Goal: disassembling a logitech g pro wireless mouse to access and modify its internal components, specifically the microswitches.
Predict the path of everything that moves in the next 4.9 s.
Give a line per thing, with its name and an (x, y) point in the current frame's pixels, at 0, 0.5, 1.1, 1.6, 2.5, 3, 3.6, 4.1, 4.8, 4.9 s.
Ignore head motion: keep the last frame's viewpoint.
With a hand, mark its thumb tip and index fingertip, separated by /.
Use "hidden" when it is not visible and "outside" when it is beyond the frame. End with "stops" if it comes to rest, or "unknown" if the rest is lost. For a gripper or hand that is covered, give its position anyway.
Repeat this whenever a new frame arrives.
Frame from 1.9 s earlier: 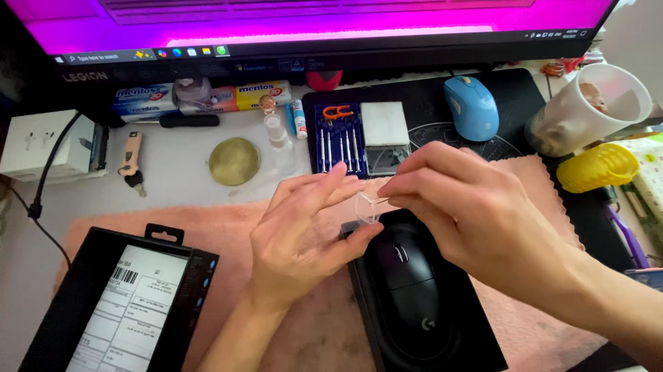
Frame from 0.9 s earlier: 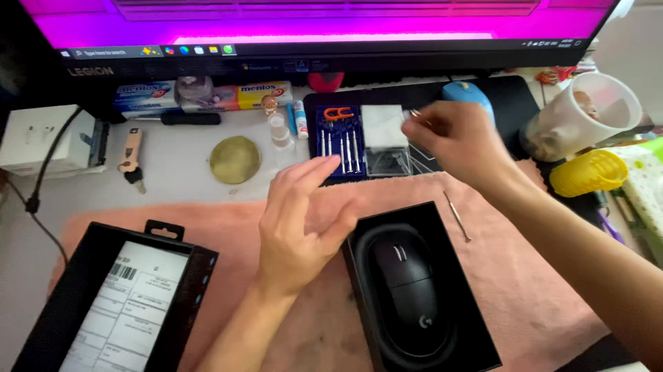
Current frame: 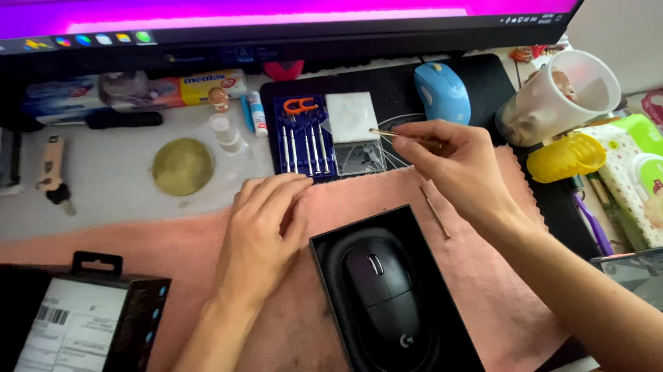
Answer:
gold metal tweezers: (399, 135) (429, 115) (385, 151) (368, 136) (390, 144) (403, 149) (401, 154) (399, 154) (395, 143) (395, 145)
right hand: (395, 142)/(389, 134) (419, 103)/(403, 116) (371, 159)/(378, 160) (355, 146)/(375, 163) (362, 141)/(371, 148) (396, 143)/(385, 152) (387, 151)/(383, 151) (384, 154)/(379, 151) (396, 137)/(383, 158) (392, 140)/(381, 158)

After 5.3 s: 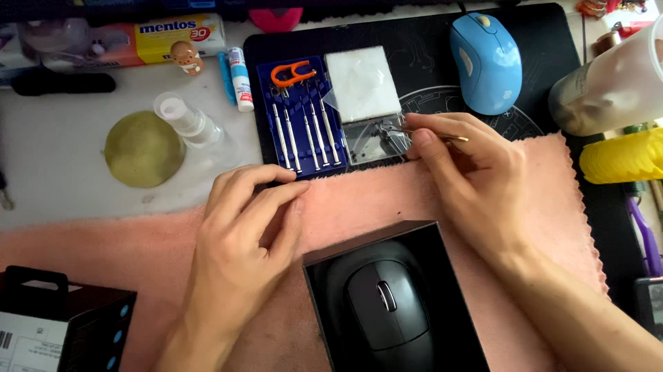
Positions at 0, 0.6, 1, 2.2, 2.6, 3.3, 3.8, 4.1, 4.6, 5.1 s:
right hand: (419, 130)/(405, 123) (428, 126)/(411, 127) (436, 123)/(417, 121) (426, 124)/(407, 125) (427, 123)/(409, 125) (426, 124)/(409, 128) (409, 144)/(393, 143) (431, 126)/(413, 127) (415, 134)/(397, 134) (414, 137)/(398, 134)

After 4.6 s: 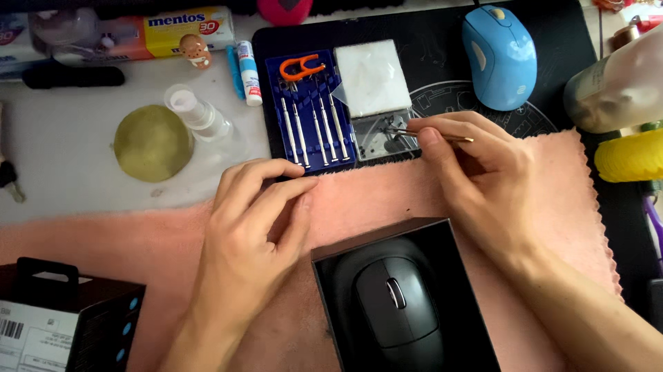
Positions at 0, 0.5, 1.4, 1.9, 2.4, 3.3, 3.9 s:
gold metal tweezers: (433, 135) (430, 138) (424, 143) (419, 144) (440, 135) (461, 121) (444, 128)
right hand: (427, 130)/(408, 130) (425, 132)/(409, 129) (415, 140)/(399, 134) (412, 145)/(393, 139) (422, 141)/(403, 135) (458, 112)/(437, 113) (444, 119)/(425, 132)

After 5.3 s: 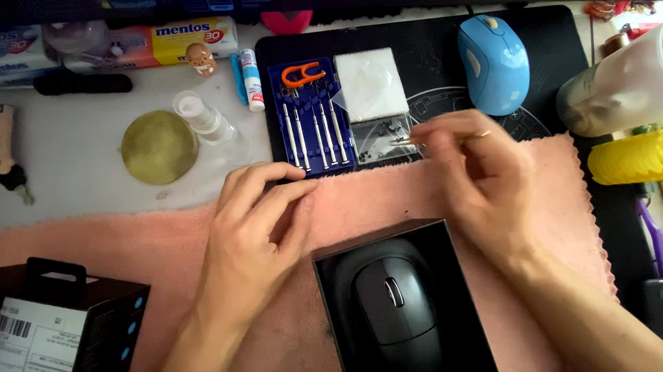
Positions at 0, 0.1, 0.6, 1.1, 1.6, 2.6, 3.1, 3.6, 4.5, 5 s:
gold metal tweezers: (442, 137) (476, 130) (430, 143) (434, 128) (413, 133) (452, 115) (410, 155) (467, 120) (435, 174) (437, 173)
small clear plastic film: hidden hidden hidden hidden hidden (423, 101) hidden hidden (387, 133) (384, 131)
left hand: (307, 194)/(315, 184) (309, 195)/(315, 183) (306, 194)/(314, 181) (300, 203)/(308, 188) (297, 205)/(307, 192) (294, 206)/(304, 190) (298, 207)/(306, 192) (297, 203)/(305, 190) (299, 202)/(310, 190) (302, 202)/(311, 190)
right hand: (428, 137)/(407, 140) (465, 115)/(436, 131) (432, 147)/(418, 137) (407, 139)/(427, 148) (406, 147)/(446, 165) (436, 120)/(437, 129) (399, 145)/(403, 155) (420, 126)/(427, 127) (404, 165)/(389, 145) (408, 162)/(389, 139)

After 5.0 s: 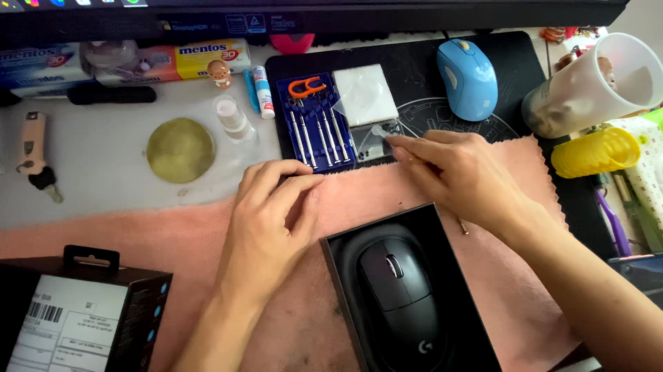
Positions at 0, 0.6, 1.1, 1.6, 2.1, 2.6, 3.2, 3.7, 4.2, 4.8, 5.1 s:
gold metal tweezers: (427, 165) (429, 167) (435, 168) (431, 169) (410, 155) (432, 118) (402, 138) (406, 143) (405, 143) (436, 115) (434, 114)
right hand: (403, 157)/(386, 139) (404, 158)/(390, 141) (408, 153)/(396, 138) (404, 158)/(393, 141) (386, 146)/(386, 140) (439, 97)/(413, 114) (395, 137)/(386, 141) (390, 143)/(381, 147) (390, 141)/(382, 149) (428, 109)/(415, 117) (423, 108)/(413, 115)

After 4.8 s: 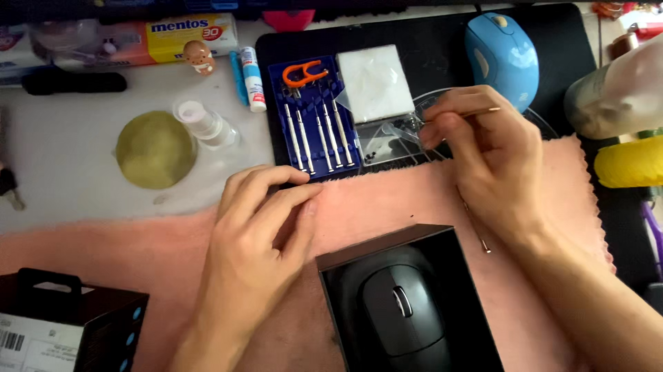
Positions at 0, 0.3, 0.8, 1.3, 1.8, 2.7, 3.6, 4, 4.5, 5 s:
gold metal tweezers: (460, 116) (458, 116) (450, 119) (447, 120) (488, 94) (446, 128) (460, 104) (500, 92) (507, 183) (507, 183)
left hand: (311, 197)/(317, 187) (310, 199)/(318, 187) (310, 199)/(318, 187) (313, 201)/(321, 189) (310, 199)/(318, 187) (315, 193)/(323, 180) (314, 195)/(320, 184) (311, 196)/(319, 184) (300, 204)/(317, 194) (278, 230)/(273, 181)
right hand: (451, 108)/(434, 117) (444, 107)/(431, 116) (439, 111)/(423, 119) (436, 112)/(418, 122) (495, 81)/(472, 91) (475, 105)/(457, 107) (469, 90)/(443, 102) (523, 58)/(487, 71) (509, 226)/(517, 166) outside/(404, 352)

